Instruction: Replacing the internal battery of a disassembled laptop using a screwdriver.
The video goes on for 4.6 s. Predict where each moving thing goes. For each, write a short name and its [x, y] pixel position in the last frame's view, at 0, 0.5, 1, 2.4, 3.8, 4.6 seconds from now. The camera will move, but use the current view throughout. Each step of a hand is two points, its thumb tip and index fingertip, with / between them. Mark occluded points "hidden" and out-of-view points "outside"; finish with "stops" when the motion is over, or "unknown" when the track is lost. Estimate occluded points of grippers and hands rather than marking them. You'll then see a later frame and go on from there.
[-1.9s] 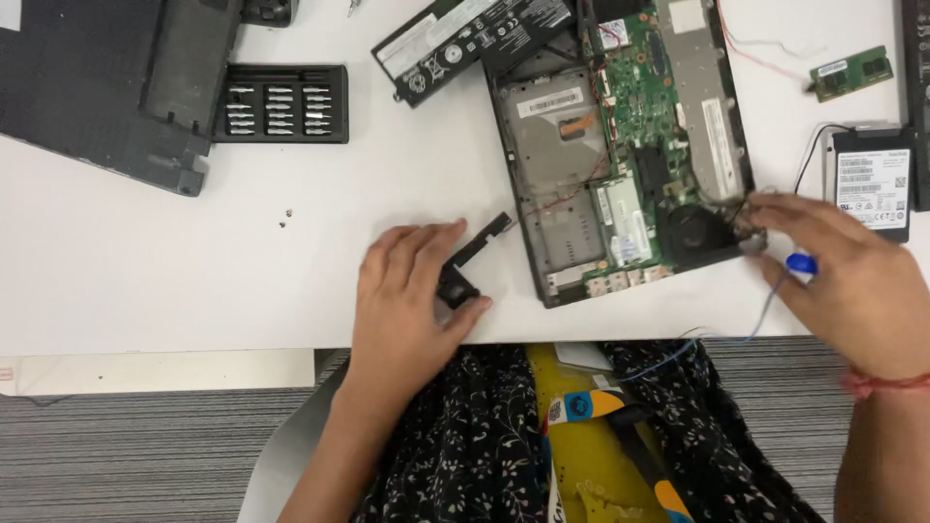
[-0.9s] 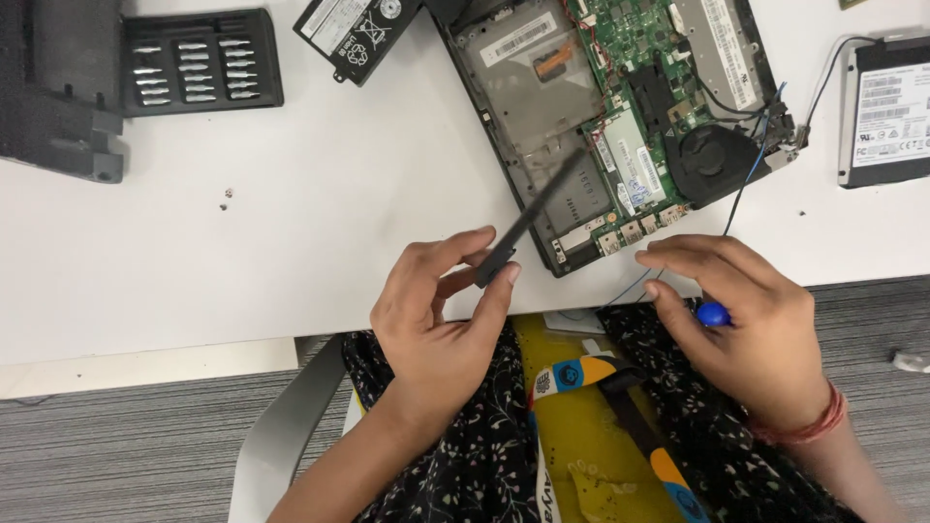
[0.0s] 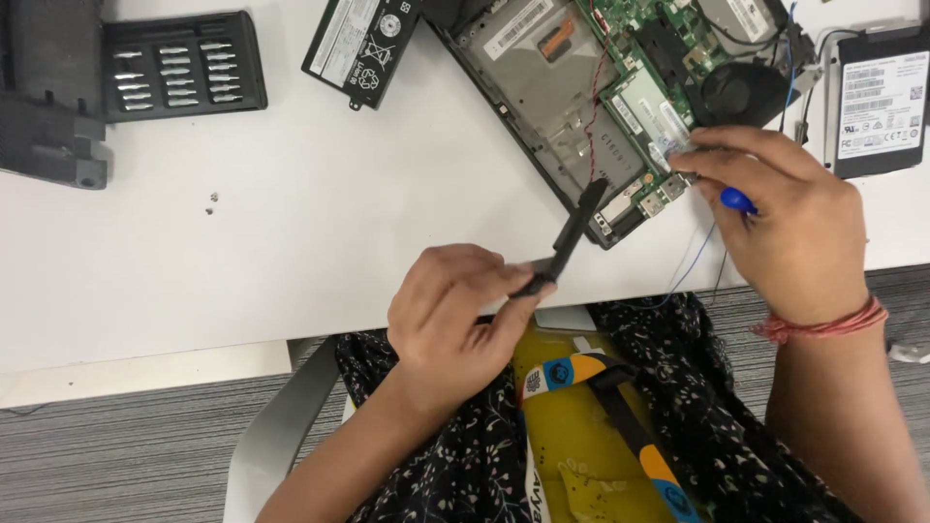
black speaker module: [561, 248] [528, 171] [581, 144] [582, 203] [562, 202] [555, 199]
open laptop chassis: [603, 44] [602, 49] [602, 49] [602, 49] [620, 67] [614, 80]
blue-handled screwdriver: [737, 200] [833, 247] [777, 268] [675, 260] [654, 263] [642, 246]
left hand: [550, 288]/[527, 286] [523, 218]/[546, 203] [591, 210]/[560, 153] [587, 240]/[511, 132] [530, 221]/[508, 156] [535, 198]/[514, 137]
right hand: [700, 179]/[680, 157] [759, 212]/[764, 196] [712, 239]/[711, 222] [621, 248]/[626, 191] [593, 261]/[582, 206] [579, 247]/[575, 205]

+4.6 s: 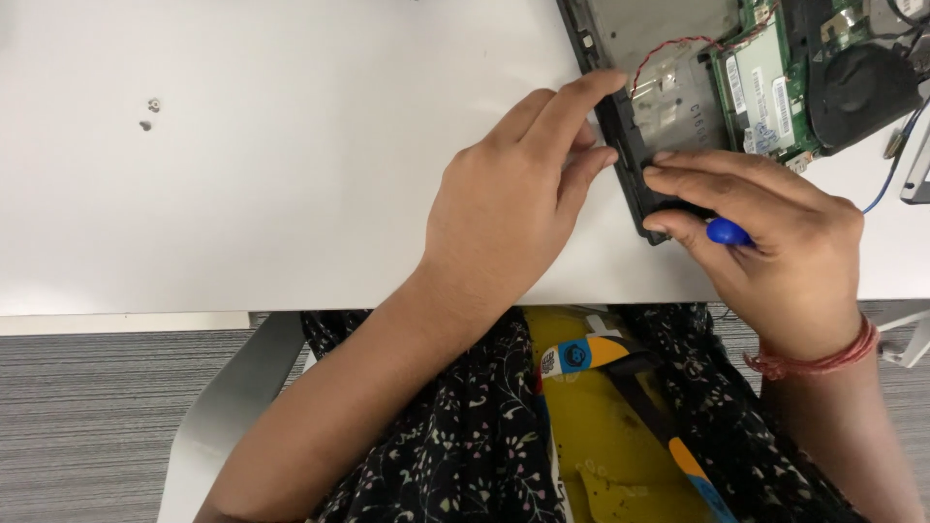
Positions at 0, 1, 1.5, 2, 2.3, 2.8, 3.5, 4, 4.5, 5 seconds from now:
black speaker module: [636, 163] [631, 156] [636, 153] [633, 153] [635, 154] [644, 151] [685, 193] [736, 182] [734, 186] [732, 189]
open laptop chassis: [734, 29] [719, 44] [713, 50] [713, 50] [713, 50] [738, 35] [730, 22] outside outside outside
blue-handled screwdriver: [728, 232] [726, 234] [733, 221] [732, 231] [739, 242] [740, 232] [764, 245] [858, 248] [846, 244] [830, 243]
left hand: [614, 157]/[611, 76] [609, 134]/[606, 61] [610, 135]/[603, 61] [606, 134]/[594, 51] [607, 134]/[595, 51] [613, 136]/[610, 49] [630, 182]/[649, 132] [650, 188]/[650, 144] [669, 194]/[664, 153] [685, 207]/[672, 164]
right hand: [647, 224]/[658, 173] [643, 219]/[659, 168] [663, 201]/[661, 161] [663, 205]/[656, 169] [669, 223]/[657, 176] [671, 209]/[663, 168] [695, 234]/[708, 196] [745, 232]/[803, 178] [737, 230]/[801, 167] [723, 215]/[776, 171]

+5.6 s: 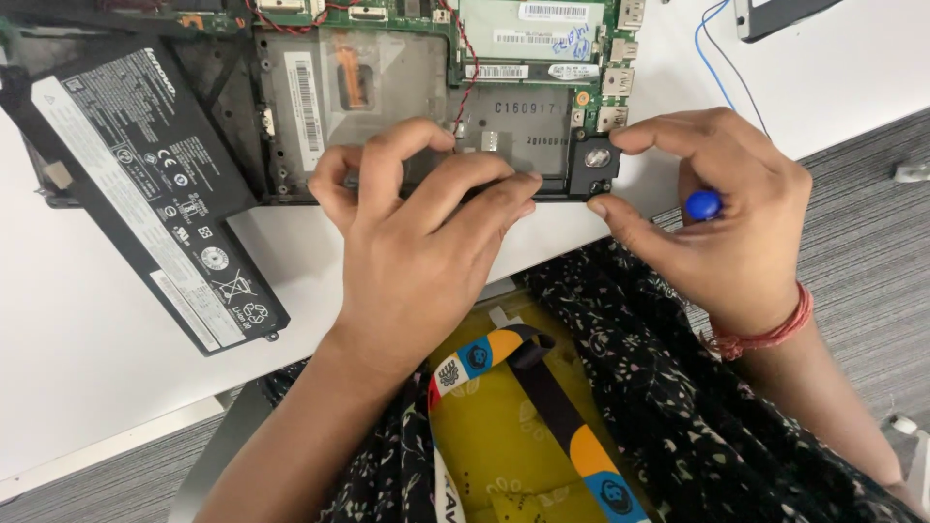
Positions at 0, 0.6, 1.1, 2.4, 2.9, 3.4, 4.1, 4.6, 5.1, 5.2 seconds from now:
black speaker module: [570, 177] [571, 178] [570, 172] [587, 166] [587, 167] [585, 169] [586, 174] [581, 182] [581, 174] [592, 176]
blue-handled screwdriver: [703, 205] [699, 212] [699, 206] [700, 223] [697, 220] [678, 231] [678, 235] [672, 241] [666, 237] [674, 240]
left hand: [515, 208]/[524, 185] [546, 200]/[528, 193] [521, 203]/[554, 184] [526, 200]/[564, 184] [530, 206]/[587, 175] [524, 209]/[575, 187] [525, 202]/[583, 184] [516, 209]/[586, 186] [523, 207]/[589, 186] [524, 210]/[585, 184]
right hand: [598, 196]/[628, 139] [599, 203]/[623, 151] [598, 205]/[619, 153] [596, 205]/[620, 160] [600, 209]/[617, 149] [597, 197]/[603, 154] [611, 190]/[605, 133] [610, 192]/[597, 162] [600, 200]/[598, 157] [604, 198]/[619, 135]

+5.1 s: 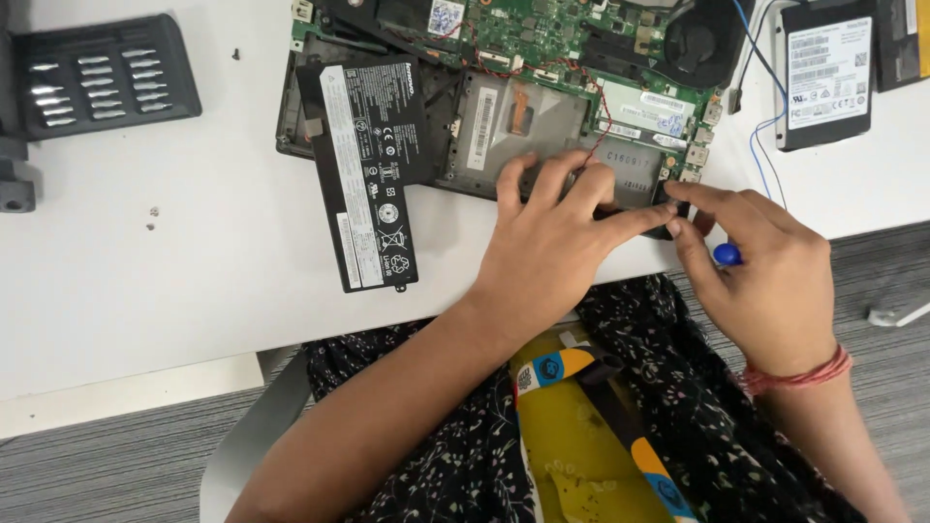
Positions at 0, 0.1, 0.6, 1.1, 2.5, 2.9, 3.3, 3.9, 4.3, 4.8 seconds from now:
black speaker module: [660, 206] [666, 211] [657, 214] [656, 211] [662, 214] [659, 207] [664, 216] [671, 210] [672, 208] [674, 218]
black L-shaped laptop battery: [372, 160] [372, 160] [372, 160] [372, 160] [405, 165] [369, 104] [599, 66] [643, 80] [588, 116] [558, 145]
blue-handled screwdriver: [727, 254] [728, 263] [725, 245] [730, 239] [740, 238] [733, 233] [733, 241] [742, 234] [736, 232] [738, 241]
left hand: [609, 228]/[662, 219] [610, 231]/[660, 216] [630, 232]/[633, 188] [628, 233]/[629, 200] [378, 256]/[387, 227] [333, 119]/[344, 91] [582, 9]/[593, 15] [713, 18]/[701, 16] [700, 140]/[688, 120] [514, 207]/[570, 54]
right hand: [674, 226]/[677, 193] [672, 230]/[688, 183] [649, 236]/[672, 172] [647, 238]/[673, 176] [662, 233]/[693, 177] [655, 232]/[682, 173] [656, 239]/[683, 178] [664, 237]/[693, 176] [660, 237]/[691, 178] [654, 236]/[686, 180]

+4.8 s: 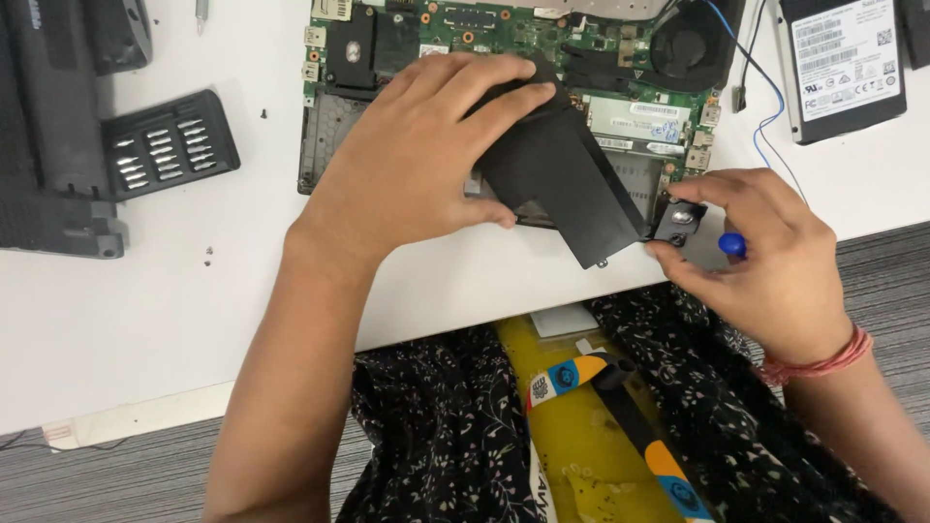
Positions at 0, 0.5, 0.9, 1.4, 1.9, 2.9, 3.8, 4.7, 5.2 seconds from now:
black speaker module: [668, 225] [661, 219] [655, 217] [673, 215] [628, 213] [636, 212] [654, 192] [663, 194] [673, 193]
black L-shaped laptop battery: [549, 163] [558, 173] [458, 167] [367, 143] [434, 143] [484, 156] [532, 151] [542, 166] [531, 167]
blue-handled screwdriver: [732, 244] [734, 241] [729, 237] [749, 237] [661, 190] [700, 237] [705, 231] [728, 217] [740, 218]
left hand: [512, 222]/[547, 83] [529, 233]/[593, 113] [537, 200]/[464, 71] [465, 205]/[397, 49] [483, 191]/[398, 43] [520, 203]/[446, 48] [525, 191]/[526, 62] [567, 211]/[550, 102] [503, 240]/[451, 55]
right hand: [651, 243]/[676, 188] [658, 241]/[677, 182] [652, 243]/[668, 178] [673, 218]/[689, 165] [646, 181]/[625, 157] [627, 241]/[633, 212] [634, 232]/[644, 199] [627, 222]/[673, 159] [637, 232]/[680, 165]

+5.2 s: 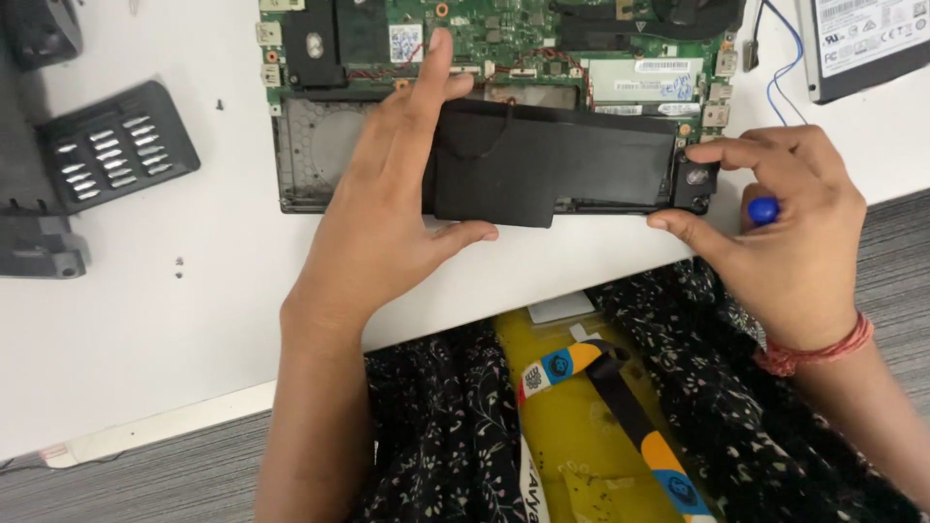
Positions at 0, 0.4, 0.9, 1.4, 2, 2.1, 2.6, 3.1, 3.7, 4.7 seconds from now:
black speaker module: [689, 183] [678, 185] [679, 186] [665, 184] [672, 189] [668, 188] [656, 194] [650, 199] [647, 205] [643, 207]
black L-shaped laptop battery: [535, 160] [538, 135] [531, 123] [542, 137] [532, 170] [526, 178] [512, 175] [515, 169] [514, 176] [505, 181]
blue-handled screwdriver: [763, 211] [757, 205] [759, 205] [744, 200] [735, 208] [732, 208] [729, 214] [724, 218] [721, 226] [723, 229]
left hand: [507, 240]/[446, 40] [512, 228]/[473, 47] [501, 211]/[470, 33] [454, 167]/[495, 154] [505, 235]/[506, 134] [494, 240]/[500, 151] [475, 236]/[491, 163] [469, 224]/[494, 158] [466, 235]/[493, 162] [460, 240]/[476, 175]
right hand: [650, 226]/[697, 153] [651, 223]/[695, 156] [653, 224]/[693, 157] [644, 224]/[685, 155] [637, 226]/[675, 160] [636, 227]/[674, 160] [630, 238]/[656, 168] [622, 237]/[660, 178] stops

